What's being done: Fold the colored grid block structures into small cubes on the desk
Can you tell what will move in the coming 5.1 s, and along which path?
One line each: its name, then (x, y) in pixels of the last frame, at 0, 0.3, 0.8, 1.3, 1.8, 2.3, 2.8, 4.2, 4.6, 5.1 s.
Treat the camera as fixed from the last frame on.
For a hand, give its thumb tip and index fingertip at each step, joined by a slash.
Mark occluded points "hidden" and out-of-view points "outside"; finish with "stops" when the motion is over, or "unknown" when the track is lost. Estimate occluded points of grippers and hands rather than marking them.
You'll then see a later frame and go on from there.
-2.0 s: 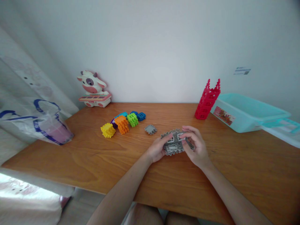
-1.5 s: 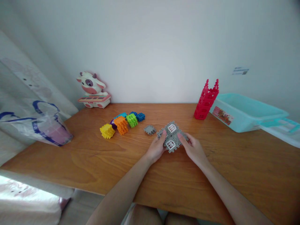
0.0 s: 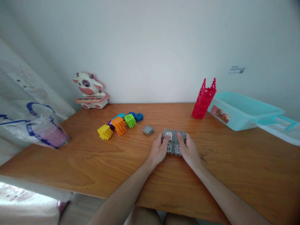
gray grid block structure: (174, 142) (173, 142) (174, 143) (150, 133) (173, 142) (172, 138) (172, 138) (175, 145) (176, 147) (181, 143)
left hand: (169, 135)/(170, 139) (167, 134)/(167, 139) (166, 138)/(166, 143) (145, 127)/(148, 130) (166, 132)/(168, 136) (176, 137)/(176, 136) (177, 141)/(177, 133) (177, 157)/(181, 149) (175, 157)/(180, 152) (177, 157)/(179, 149)
right hand: (178, 133)/(177, 137) (178, 133)/(177, 140) (181, 135)/(182, 141) unknown

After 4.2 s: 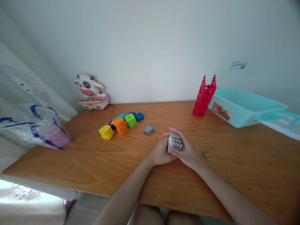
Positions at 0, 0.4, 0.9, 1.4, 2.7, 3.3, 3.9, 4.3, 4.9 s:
gray grid block structure: (174, 143) (176, 145) (181, 141) (197, 130) (179, 140) (179, 137) (154, 130) (154, 131) (158, 130)
left hand: (178, 155)/(181, 147) (175, 155)/(180, 150) (177, 155)/(180, 147) (174, 137)/(168, 137) (164, 129)/(159, 130) (155, 132)/(148, 124) (162, 142)/(154, 124) (161, 142)/(154, 123) (148, 122)/(152, 120)
right hand: (168, 149)/(170, 130) (167, 153)/(168, 139) (181, 137)/(180, 131) (185, 129)/(187, 125) (171, 144)/(175, 131) (172, 142)/(175, 130) (157, 138)/(152, 131) (157, 138)/(153, 135) (165, 115)/(162, 113)

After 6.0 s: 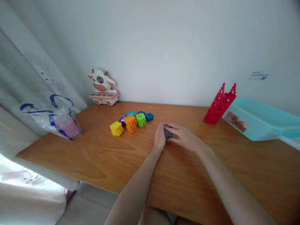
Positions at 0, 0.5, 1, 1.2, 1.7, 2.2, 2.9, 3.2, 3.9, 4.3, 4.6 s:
gray grid block structure: (168, 132) (168, 131) (168, 133) (167, 133) (164, 130) (161, 128) (153, 121) stops
red grid block tower: (220, 106) (220, 106) (220, 106) (220, 106) (220, 106) (220, 106) (220, 106) (220, 106) (219, 106) (206, 113) (201, 124)
left hand: (161, 124)/(168, 125) (161, 124)/(167, 125) (165, 130)/(163, 126) (171, 145)/(165, 128) (166, 138)/(161, 128) (162, 137)/(155, 128) (154, 133)/(154, 132) (156, 133)/(156, 133) (164, 136)/(164, 136) (175, 137)/(171, 132) (184, 141)/(179, 131)
right hand: (169, 139)/(163, 127) (169, 136)/(166, 124) (171, 143)/(174, 129) (172, 142)/(173, 129) (174, 139)/(174, 137) (166, 142)/(161, 139) (156, 132)/(154, 130) (169, 129)/(168, 126) (204, 120)/(215, 120) (193, 131)/(197, 131) (184, 140)/(184, 132)

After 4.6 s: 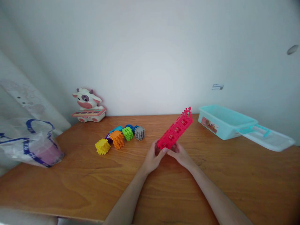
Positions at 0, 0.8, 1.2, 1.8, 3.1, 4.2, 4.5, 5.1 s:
red grid block tower: (175, 132) (172, 140) (172, 139) (169, 141) (164, 137) stops
red triangular grid pieces: hidden (199, 142) (199, 142) (199, 142) (187, 145) (186, 145) (182, 146) (181, 145)
left hand: (165, 149)/(162, 140) (163, 150)/(154, 137) (160, 144)/(155, 139) (152, 139)/(151, 139) (146, 137)/(149, 137) stops
right hand: (166, 149)/(166, 140) (188, 133)/(185, 133) (191, 132)/(185, 133) (189, 133)/(186, 131) (182, 139)/(187, 141) (183, 139)/(183, 138) (180, 145)/(178, 146) (177, 146)/(178, 144)

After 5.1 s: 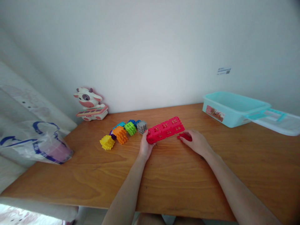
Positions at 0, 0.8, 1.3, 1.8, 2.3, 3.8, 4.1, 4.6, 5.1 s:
red grid block tower: (165, 129) (166, 131) (166, 131) (166, 130) (167, 131) (179, 134) (181, 133) (181, 133) (158, 137)
red triangular grid pieces: (184, 136) (185, 141) (183, 141) (196, 146) stops
left hand: (148, 130)/(151, 131) (148, 130)/(152, 130) (149, 130)/(152, 130) (149, 130)/(152, 131) (149, 130)/(152, 130) (169, 148)/(168, 133) (170, 147)/(169, 133) (171, 146)/(171, 134) (164, 140)/(157, 132)
right hand: (180, 137)/(181, 135) (187, 132)/(184, 133) (184, 136)/(185, 132) (183, 136)/(183, 136) (180, 137)/(183, 126) (175, 131)/(176, 127) (177, 129)/(177, 126) (178, 128)/(177, 126) (219, 119)/(218, 120)

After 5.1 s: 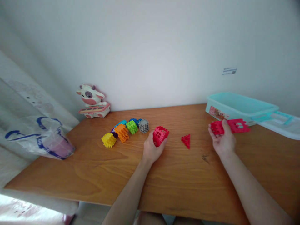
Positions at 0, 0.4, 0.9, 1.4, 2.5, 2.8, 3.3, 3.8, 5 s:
red grid block tower: (160, 136) (156, 133) (162, 135) (159, 134) (173, 141) (171, 138) (172, 136) (173, 135) (166, 132)
small red grid block section: (229, 127) (193, 127) (176, 138) (179, 135) (185, 130) stops
left hand: (166, 139)/(159, 131) (155, 129)/(159, 130) (166, 135)/(162, 130) (155, 129)/(161, 129) (173, 153)/(165, 130) (166, 142)/(166, 128) (168, 141)/(167, 128) (165, 137)/(160, 124) (152, 130)/(153, 127)
right hand: (224, 120)/(223, 122) (189, 128)/(191, 125) (170, 146)/(172, 130) (173, 139)/(182, 124) (176, 144)/(176, 127) (176, 141)/(173, 127) (177, 141)/(174, 125) (181, 136)/(181, 123) (187, 132)/(190, 127)

